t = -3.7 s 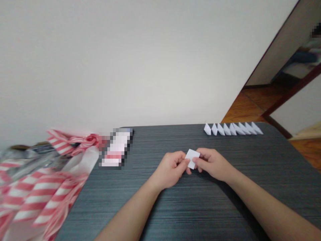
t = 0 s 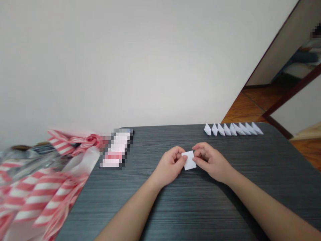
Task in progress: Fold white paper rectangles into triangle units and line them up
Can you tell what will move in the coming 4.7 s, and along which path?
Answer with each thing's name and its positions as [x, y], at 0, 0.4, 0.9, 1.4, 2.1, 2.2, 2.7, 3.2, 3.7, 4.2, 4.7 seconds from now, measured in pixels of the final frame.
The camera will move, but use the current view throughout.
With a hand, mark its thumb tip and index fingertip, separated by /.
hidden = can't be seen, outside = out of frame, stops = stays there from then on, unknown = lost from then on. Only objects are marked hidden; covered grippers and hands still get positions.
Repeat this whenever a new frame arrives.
left hand: [189, 156]/[186, 159] [189, 155]/[188, 161] [188, 155]/[188, 157] [191, 157]/[194, 162] [192, 160]/[192, 161] [191, 160]/[193, 162] [190, 158]/[192, 161] [190, 158]/[191, 161] [191, 158]/[191, 164] [189, 155]/[190, 163] [193, 162]/[191, 162]
right hand: [194, 160]/[193, 152] [194, 162]/[192, 162] [196, 161]/[194, 162] [196, 155]/[196, 159] [195, 154]/[194, 160] [195, 154]/[194, 161] [199, 150]/[194, 156] [195, 155]/[195, 161] [195, 156]/[196, 163] [193, 158]/[194, 164] [194, 156]/[197, 162]

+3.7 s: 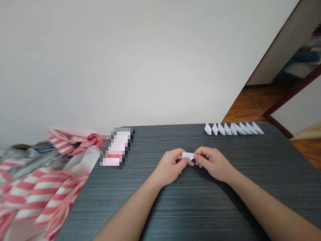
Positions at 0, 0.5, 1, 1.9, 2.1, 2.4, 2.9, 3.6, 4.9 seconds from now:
left hand: [191, 158]/[192, 164] [190, 156]/[190, 163] [194, 162]/[192, 162] [190, 160]/[190, 172] [190, 160]/[189, 172] [190, 159]/[189, 172] [189, 159]/[188, 172] [191, 157]/[191, 165] [193, 161]/[195, 164]

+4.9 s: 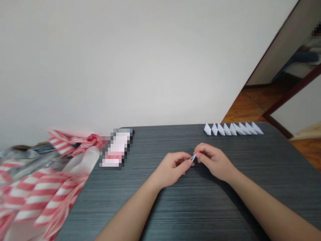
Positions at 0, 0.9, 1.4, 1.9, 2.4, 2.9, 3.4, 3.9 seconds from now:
folded white paper: [193, 158] [194, 162] [194, 164] [193, 165] [194, 167] [193, 166] [194, 164] [191, 158]
left hand: [193, 162]/[196, 165] [193, 162]/[187, 161] [192, 162]/[190, 165] [193, 161]/[188, 171] [194, 160]/[187, 173] [192, 159]/[190, 173] [191, 159]/[190, 171] [187, 155]/[186, 167]
right hand: [197, 155]/[195, 158] [195, 156]/[197, 160] [193, 158]/[196, 162] [192, 158]/[193, 163] [193, 157]/[194, 163] [193, 156]/[193, 162] [195, 155]/[195, 161] [195, 157]/[200, 163]

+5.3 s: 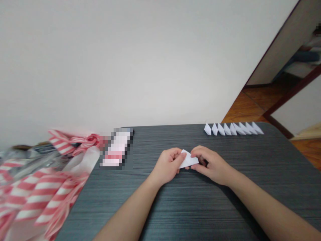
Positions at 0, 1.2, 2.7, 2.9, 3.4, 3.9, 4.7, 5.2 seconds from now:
folded white paper: [188, 159] [188, 156] [190, 157] [191, 158] [192, 156] [191, 155] [190, 152] [190, 148]
left hand: [188, 154]/[188, 162] [193, 162]/[192, 162] [189, 158]/[188, 170] [191, 159]/[191, 170] [188, 157]/[186, 166] [186, 155]/[185, 164] [183, 152]/[183, 161] [184, 153]/[188, 152]
right hand: [192, 167]/[192, 161] [195, 157]/[194, 160] [193, 159]/[197, 165] [192, 161]/[195, 168] [194, 158]/[197, 166] [195, 155]/[199, 164] [197, 152]/[201, 160] [197, 152]/[194, 155]

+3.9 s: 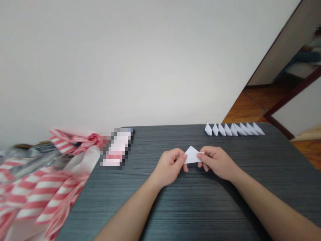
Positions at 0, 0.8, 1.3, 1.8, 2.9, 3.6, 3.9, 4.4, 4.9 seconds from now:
folded white paper: [192, 155] [191, 152] [191, 149] [186, 149] [188, 157] [191, 155] stops
left hand: [187, 155]/[186, 165] [184, 152]/[184, 162] [185, 153]/[189, 153] [187, 155]/[190, 154] [187, 155]/[189, 162] [190, 158]/[192, 165] [189, 157]/[191, 163] [191, 158]/[192, 167] [191, 159]/[191, 170]
right hand: [196, 155]/[200, 164] [198, 153]/[202, 161] [198, 153]/[195, 155] [193, 164]/[186, 159] [196, 162]/[191, 159] [196, 157]/[194, 152] [196, 156]/[198, 163] [196, 156]/[201, 163] [195, 159]/[197, 165]

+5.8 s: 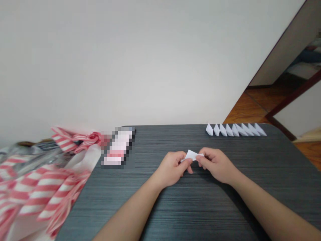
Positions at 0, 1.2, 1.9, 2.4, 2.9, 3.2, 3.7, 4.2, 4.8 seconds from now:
left hand: [193, 160]/[191, 171] [187, 154]/[188, 164] [190, 157]/[189, 161] [190, 156]/[190, 165] [191, 158]/[191, 158] [189, 157]/[189, 157] [191, 159]/[188, 156] [191, 158]/[193, 160] [190, 161]/[197, 161]
right hand: [196, 157]/[200, 166] [199, 155]/[202, 163] [197, 158]/[201, 165] [196, 160]/[198, 168] [198, 156]/[200, 165] [199, 154]/[199, 160] [197, 156]/[197, 161] [199, 155]/[197, 160] [199, 154]/[201, 162]

